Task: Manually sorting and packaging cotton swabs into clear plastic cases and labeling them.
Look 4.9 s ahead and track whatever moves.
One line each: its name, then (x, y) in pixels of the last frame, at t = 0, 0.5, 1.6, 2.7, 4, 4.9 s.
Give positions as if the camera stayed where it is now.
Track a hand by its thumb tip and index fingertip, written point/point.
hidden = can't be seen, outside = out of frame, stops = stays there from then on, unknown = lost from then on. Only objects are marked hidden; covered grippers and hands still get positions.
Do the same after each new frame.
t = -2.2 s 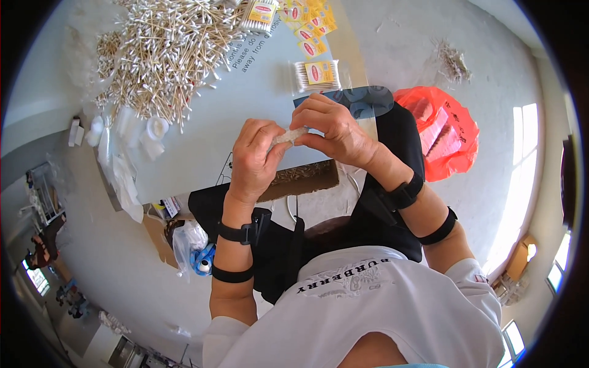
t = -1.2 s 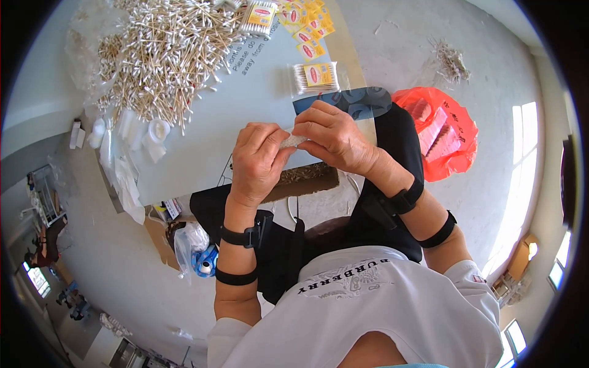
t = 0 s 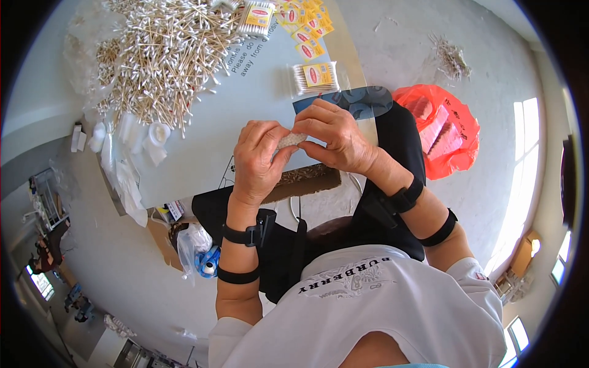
clear pack of cotton swabs with yellow label: (291, 141) (284, 130) outside stops
clear pack of cotton swabs with yellow label: hidden hidden outside (314, 108) (303, 144) (306, 147)
left hand: (293, 147)/(286, 133) (284, 137)/(282, 122) outside (305, 115)/(311, 89) (301, 148)/(299, 137) (297, 151)/(298, 141)
right hand: (306, 144)/(298, 131) (310, 144)/(306, 127) (368, 81)/(370, 72) (331, 120)/(331, 93) (317, 149)/(313, 137) (315, 148)/(311, 137)

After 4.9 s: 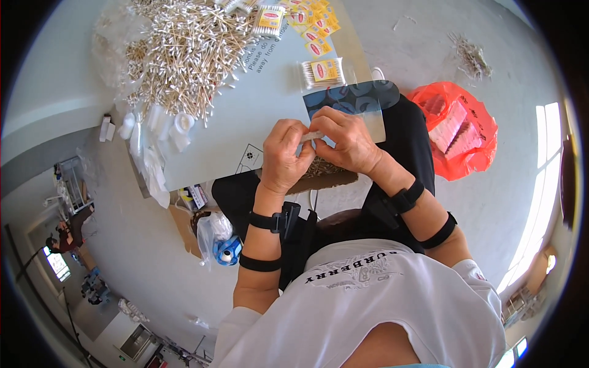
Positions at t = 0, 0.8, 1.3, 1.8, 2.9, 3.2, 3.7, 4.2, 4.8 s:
clear pack of cotton swabs with yellow label: (312, 136) (328, 127) (319, 127) (269, 78) outside (339, 9) (340, 18) (331, 36) (321, 44)
left hand: (305, 140)/(305, 131) (318, 139)/(313, 133) (323, 132)/(313, 127) (268, 86)/(261, 74) outside (333, 20)/outside (328, 24)/(337, 3) (321, 41)/(326, 24) (308, 55)/(306, 34)
right hand: (321, 138)/(316, 127) (337, 130)/(327, 121) (332, 126)/(325, 119) (332, 121)/(330, 114) (339, 2)/outside (345, 22)/(354, 2) (350, 33)/(356, 9) (341, 46)/(350, 31) (332, 52)/(340, 36)

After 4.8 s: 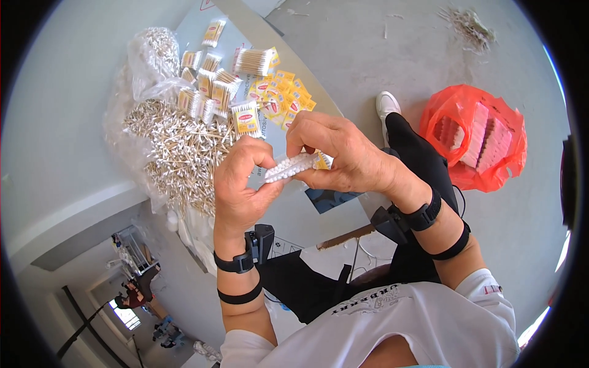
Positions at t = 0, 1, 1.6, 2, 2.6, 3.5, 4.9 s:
clear pack of cotton swabs with yellow label: (214, 32) (214, 32) (214, 32) (214, 32) (214, 32) (214, 32) (273, 180)
clear pack of cotton swabs with yellow label: (289, 167) (286, 170) (287, 162) (297, 166) (288, 163) (232, 45) (238, 40)
left hand: (285, 175)/(270, 167) (284, 173)/(279, 161) (285, 167)/(280, 155) (283, 173)/(280, 158) (292, 173)/(279, 153) (230, 52)/(221, 45) (273, 190)/(263, 178)
right hand: (303, 171)/(302, 155) (305, 175)/(298, 157) (304, 168)/(296, 151) (304, 171)/(297, 154) (303, 167)/(287, 148) (324, 118)/(322, 108) (290, 186)/(278, 172)

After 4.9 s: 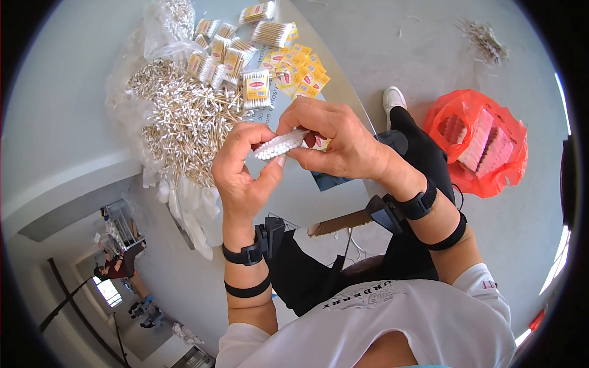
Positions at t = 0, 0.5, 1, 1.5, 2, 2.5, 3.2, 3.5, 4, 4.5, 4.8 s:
clear pack of cotton swabs with yellow label: (280, 144) (272, 152) (281, 152) (267, 120) (230, 2) stops
clear pack of cotton swabs with yellow label: (207, 28) (207, 28) (207, 28) (207, 28) (207, 28) (207, 32) (293, 91) (304, 113) (305, 129) (306, 123) (304, 123)
left hand: (279, 154)/(271, 138) (271, 160)/(265, 151) (281, 163)/(272, 151) (263, 119)/(258, 108) (204, 12)/(205, 7) (198, 35)/(207, 29) (288, 102)/(283, 79) (291, 122)/(291, 97) (294, 129)/(298, 115) (288, 129)/(288, 111) (282, 129)/(289, 112)
right hand: (298, 151)/(288, 133) (294, 157)/(285, 142) (291, 164)/(288, 145) (291, 141)/(290, 116) (330, 96)/(331, 88) (326, 97)/(327, 91) (313, 111)/(311, 73) (317, 125)/(314, 97) (319, 131)/(314, 113) stops

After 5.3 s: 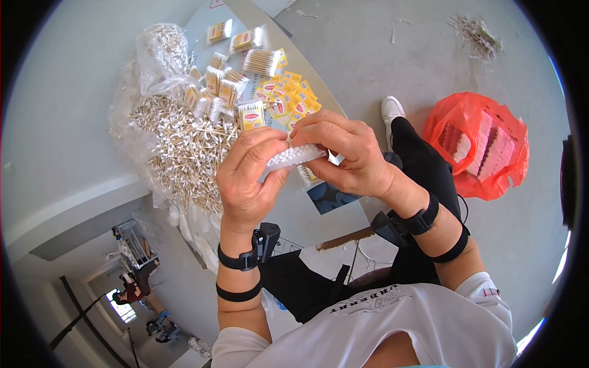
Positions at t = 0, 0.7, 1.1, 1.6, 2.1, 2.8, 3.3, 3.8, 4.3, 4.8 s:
clear pack of cotton swabs with yellow label: (294, 155) (293, 169) (294, 170) (298, 178) (297, 169) (214, 83) (210, 48) (209, 51) (208, 56) (208, 56)
clear pack of cotton swabs with yellow label: (219, 61) (219, 61) (219, 61) (219, 61) (219, 61) (219, 61) (219, 61) (208, 60) (196, 59) (294, 149)
left hand: (291, 161)/(285, 145) (288, 172)/(285, 161) (286, 173)/(286, 161) (288, 176)/(288, 164) (294, 176)/(288, 159) (215, 90)/(207, 82) (219, 54)/(207, 56) (219, 61)/(207, 56) (190, 70)/(183, 72) (282, 165)/(278, 151)
right hand: (310, 159)/(301, 143) (313, 169)/(308, 157) (312, 171)/(302, 158) (308, 174)/(301, 162) (309, 168)/(300, 154) (316, 152)/(314, 138) (326, 147)/(322, 135) (320, 143)/(324, 136) (314, 145)/(314, 132) (309, 159)/(299, 136)

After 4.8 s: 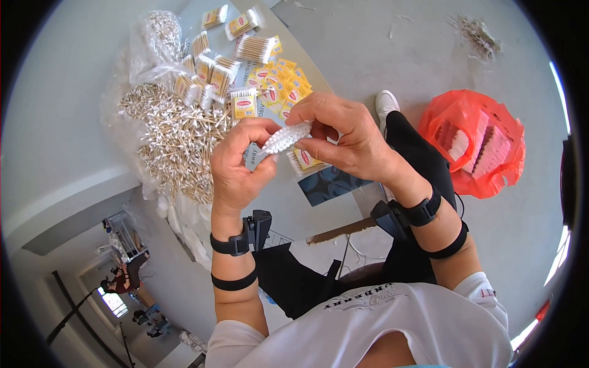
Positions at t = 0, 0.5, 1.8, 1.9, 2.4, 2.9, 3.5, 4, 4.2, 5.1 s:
clear pack of cotton swabs with yellow label: (286, 138) (293, 151) (290, 143) (295, 147) (291, 147) (287, 139) (225, 38) hidden hidden hidden
left hand: (274, 154)/(269, 139) (287, 154)/(285, 142) (295, 159)/(285, 140) (295, 162)/(286, 147) (291, 157)/(280, 141) (285, 143)/(269, 132) (179, 65)/(176, 61) (305, 274)/(296, 269) (308, 301)/(301, 300) (317, 283)/(301, 267)
right hand: (302, 147)/(292, 123) (306, 159)/(301, 142) (298, 165)/(303, 147) (301, 167)/(303, 149) (298, 161)/(298, 142) (299, 147)/(299, 127) (327, 122)/(331, 111) (360, 125)/(350, 105) (378, 129)/(372, 119) (409, 162)/(400, 146)

